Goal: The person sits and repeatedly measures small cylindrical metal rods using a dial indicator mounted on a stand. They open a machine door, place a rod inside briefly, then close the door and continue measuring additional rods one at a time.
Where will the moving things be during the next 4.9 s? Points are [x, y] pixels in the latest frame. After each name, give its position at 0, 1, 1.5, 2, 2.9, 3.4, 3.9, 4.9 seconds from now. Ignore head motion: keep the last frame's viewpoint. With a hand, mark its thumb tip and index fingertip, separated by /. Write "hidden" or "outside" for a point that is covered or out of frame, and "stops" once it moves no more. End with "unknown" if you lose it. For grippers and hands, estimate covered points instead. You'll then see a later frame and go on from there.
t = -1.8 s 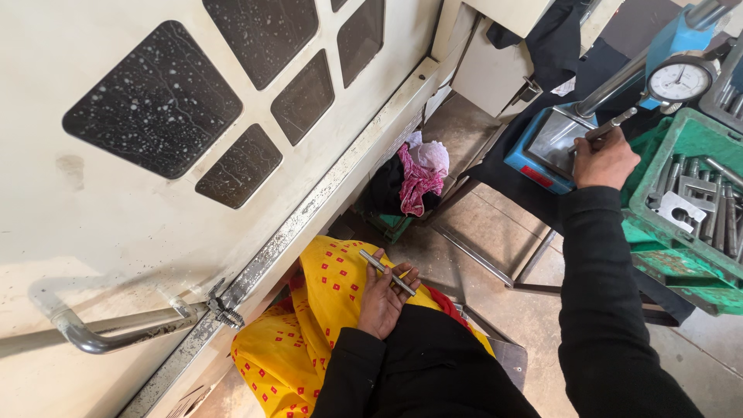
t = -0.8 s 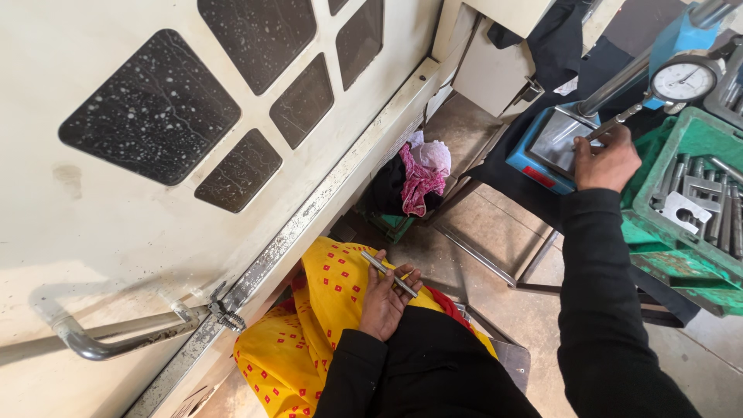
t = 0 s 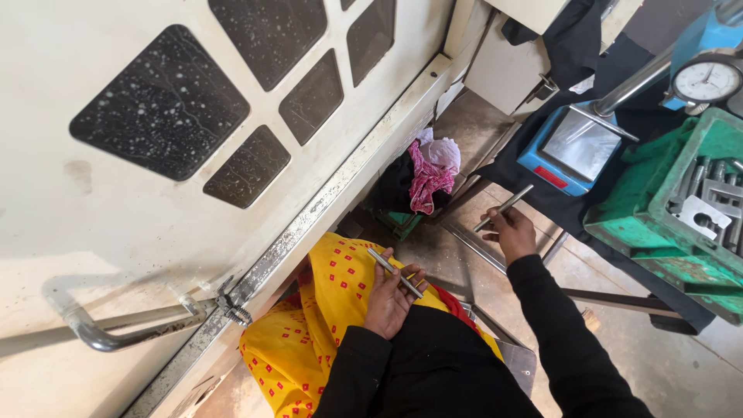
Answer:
small machined steel rod: [504, 207] [420, 271] [451, 248] [517, 220] hidden hidden hidden hidden
small machined steel rod: [395, 272] [413, 273] [442, 245] [510, 214] hidden hidden hidden hidden
left hand: [395, 267]/[393, 247] [408, 263]/[415, 249] [426, 273]/[426, 251] [422, 274]/[433, 264] [411, 272]/[425, 266] [411, 274]/[425, 269] stops
right hand: [489, 202]/[484, 205] [408, 278]/[408, 260] [441, 248]/[429, 250] [506, 206]/[497, 210] outside outside outside [742, 203]/outside

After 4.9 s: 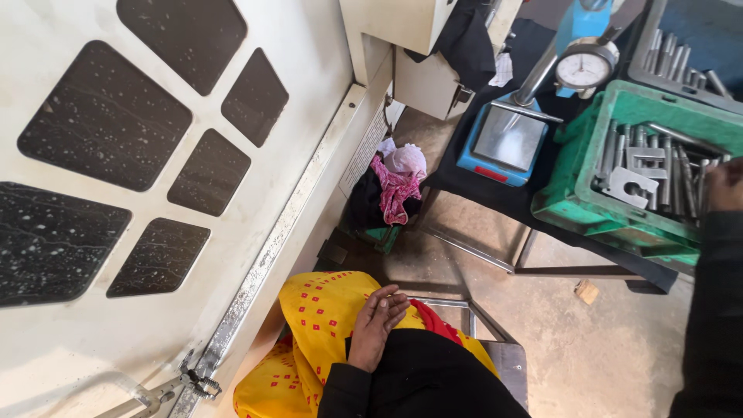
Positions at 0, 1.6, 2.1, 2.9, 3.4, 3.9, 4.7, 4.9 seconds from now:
plain steel rod: hidden hidden hidden [351, 348] [326, 377] [313, 384] [301, 401] [295, 372]
plain steel rod: hidden hidden hidden [358, 344] [329, 366] [321, 371] [306, 389] [309, 357]
left hand: [385, 295]/[398, 284] [392, 286]/[405, 275] [395, 284]/[408, 272] [351, 341]/[370, 328] [309, 372]/[304, 351] [288, 384]/[289, 368] [282, 394]/[279, 372] [301, 378]/[292, 357]

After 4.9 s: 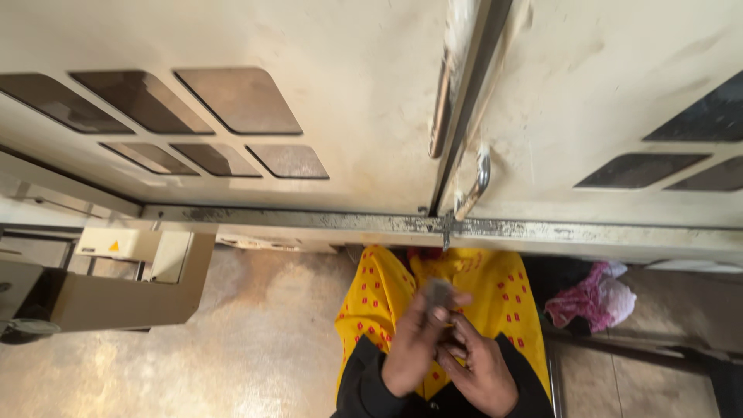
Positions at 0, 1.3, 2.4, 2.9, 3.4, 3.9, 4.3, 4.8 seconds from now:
plain steel rod: [437, 300] [404, 171] [321, 174] [302, 180] stops
plain steel rod: [445, 304] [480, 189] [476, 204] [480, 205] [484, 206] stops
cream sliding machine door with windows and warning label: [261, 99] [247, 49] [187, 67] stops
left hand: [437, 309]/[445, 291] [439, 158]/[448, 146] [350, 145]/[361, 145] [325, 149]/[337, 146] stops
right hand: [441, 355]/[441, 309] [461, 196]/[449, 198] [460, 209]/[446, 208] [465, 211]/[449, 211] [468, 213]/[452, 212] stops

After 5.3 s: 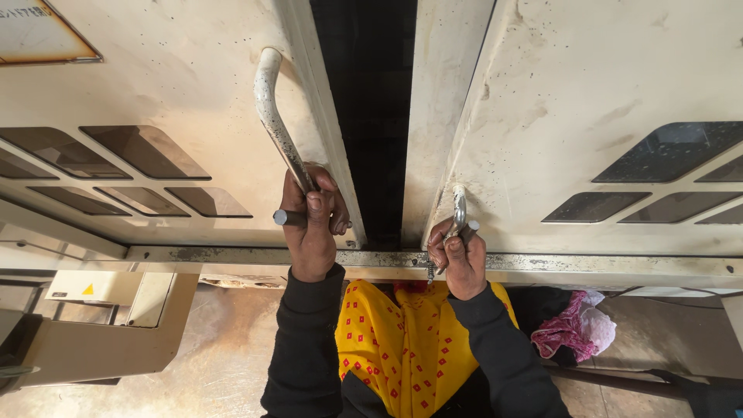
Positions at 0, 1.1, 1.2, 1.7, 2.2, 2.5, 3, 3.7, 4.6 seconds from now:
cream sliding machine door with windows and warning label: [181, 117] [188, 123] [188, 124] [188, 123] [188, 123] [189, 127] stops

